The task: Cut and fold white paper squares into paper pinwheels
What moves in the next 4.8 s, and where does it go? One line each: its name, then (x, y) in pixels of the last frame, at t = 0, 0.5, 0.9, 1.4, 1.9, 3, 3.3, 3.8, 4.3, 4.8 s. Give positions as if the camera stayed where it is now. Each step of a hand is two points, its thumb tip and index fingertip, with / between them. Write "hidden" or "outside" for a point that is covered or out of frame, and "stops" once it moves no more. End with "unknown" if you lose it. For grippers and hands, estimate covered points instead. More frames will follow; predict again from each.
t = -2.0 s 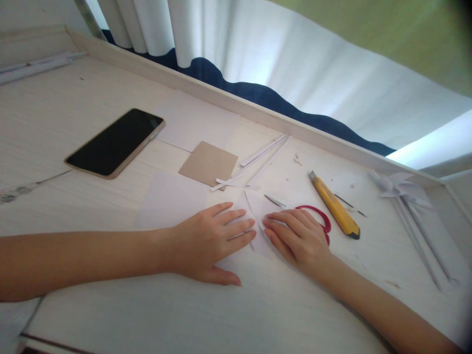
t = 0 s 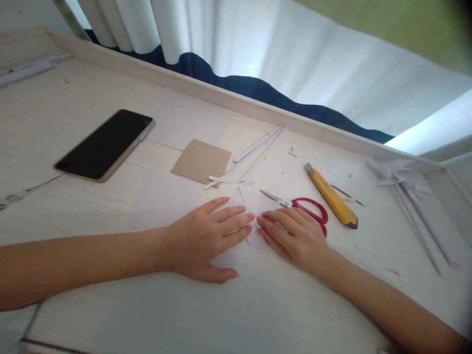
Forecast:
right hand: (264, 233)/(259, 222) (264, 233)/(258, 223) (281, 207)/(282, 203) (278, 207)/(284, 202) (276, 208)/(283, 206) (276, 207)/(276, 206) (271, 215)/(264, 209) (264, 221)/(258, 216) (265, 230)/(256, 218) (265, 231)/(255, 219)

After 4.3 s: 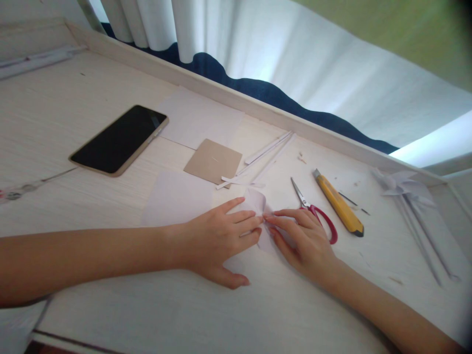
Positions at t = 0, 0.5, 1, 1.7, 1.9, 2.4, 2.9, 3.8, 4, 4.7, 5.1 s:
right hand: (276, 232)/(268, 221) (276, 234)/(266, 221) (275, 234)/(266, 222) (274, 234)/(266, 221) (273, 233)/(265, 220) (269, 240)/(265, 222) (266, 244)/(265, 222) (267, 250)/(266, 223) stops

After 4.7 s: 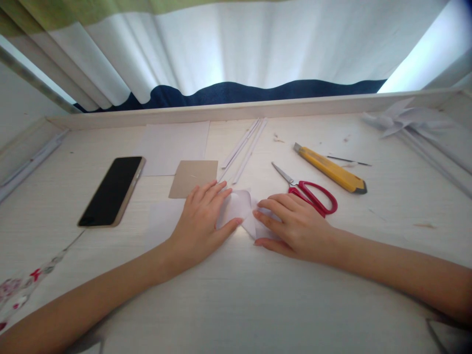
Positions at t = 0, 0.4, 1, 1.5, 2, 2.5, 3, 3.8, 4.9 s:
left hand: (240, 219)/(233, 192) (246, 234)/(255, 212) (250, 238)/(251, 215) (251, 247)/(250, 216) (254, 253)/(250, 219) (256, 259)/(252, 219) (257, 263)/(253, 218) (257, 264)/(255, 218) (259, 273)/(251, 219)
right hand: (259, 245)/(256, 217) (259, 244)/(255, 216) (260, 244)/(255, 215) (261, 243)/(254, 214) (262, 242)/(255, 215) (260, 243)/(256, 217) (259, 242)/(254, 216) (258, 243)/(254, 215) (257, 212)/(263, 208)

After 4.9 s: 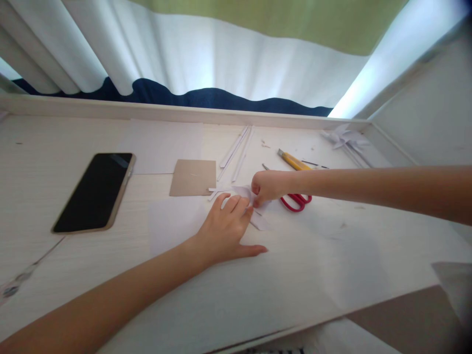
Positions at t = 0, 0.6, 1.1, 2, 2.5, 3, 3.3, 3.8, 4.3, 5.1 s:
white paper pinwheel: (252, 205) (253, 207) (251, 207) (248, 209) (252, 195) (259, 176) (262, 166) (257, 168) (254, 174) (248, 168)
left hand: (267, 250)/(253, 210) (266, 255)/(255, 210) (265, 259)/(251, 210) (265, 258)/(253, 211) (243, 198)/(232, 172) (258, 175)/(255, 184) (261, 163)/(265, 168) (255, 169)/(256, 174) (256, 170)/(254, 177) (250, 164)/(248, 167)
right hand: (257, 205)/(260, 201) (251, 201)/(258, 201) (252, 202)/(259, 202) (252, 207)/(261, 208) (262, 193)/(271, 197) (266, 176)/(273, 179) (270, 168)/(275, 172) (261, 172)/(266, 174) (326, 148)/(324, 151) (316, 163)/(317, 164)

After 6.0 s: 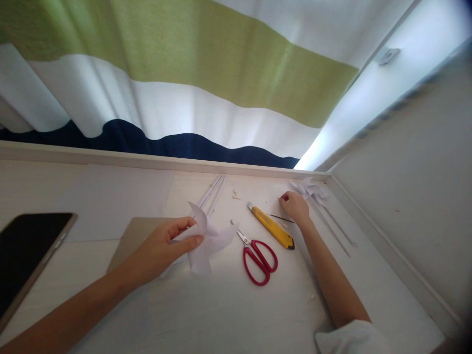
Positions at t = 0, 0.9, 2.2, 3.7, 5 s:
white paper pinwheel: (206, 237) (200, 226) (200, 236) (202, 237) (199, 233)
thin wooden toothpick: (279, 200) (215, 241) (204, 239) (200, 241) (198, 238)
left hand: (205, 236)/(208, 232) (197, 227)/(200, 227) (198, 236)/(203, 237) (197, 239)/(205, 241) (191, 235)/(199, 239)
right hand: (281, 200)/(283, 197) (229, 253)/(220, 248) (219, 265)/(207, 245) (209, 256)/(203, 247) (208, 250)/(202, 250)

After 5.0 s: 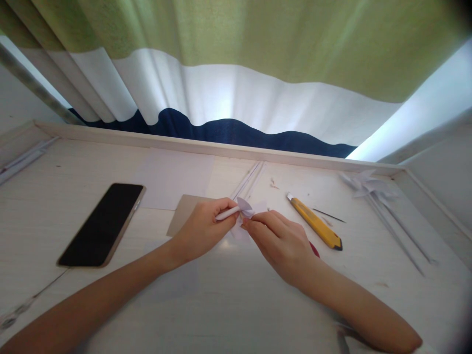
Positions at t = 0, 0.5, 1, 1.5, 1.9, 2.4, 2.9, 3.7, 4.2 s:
left hand: (235, 215)/(241, 219) (235, 217)/(241, 220) (237, 218)/(242, 222) (236, 222)/(240, 227) (239, 229)/(243, 235) (238, 229)/(242, 235) (239, 229)/(243, 235) (242, 224)/(246, 228) (241, 222)/(247, 225)

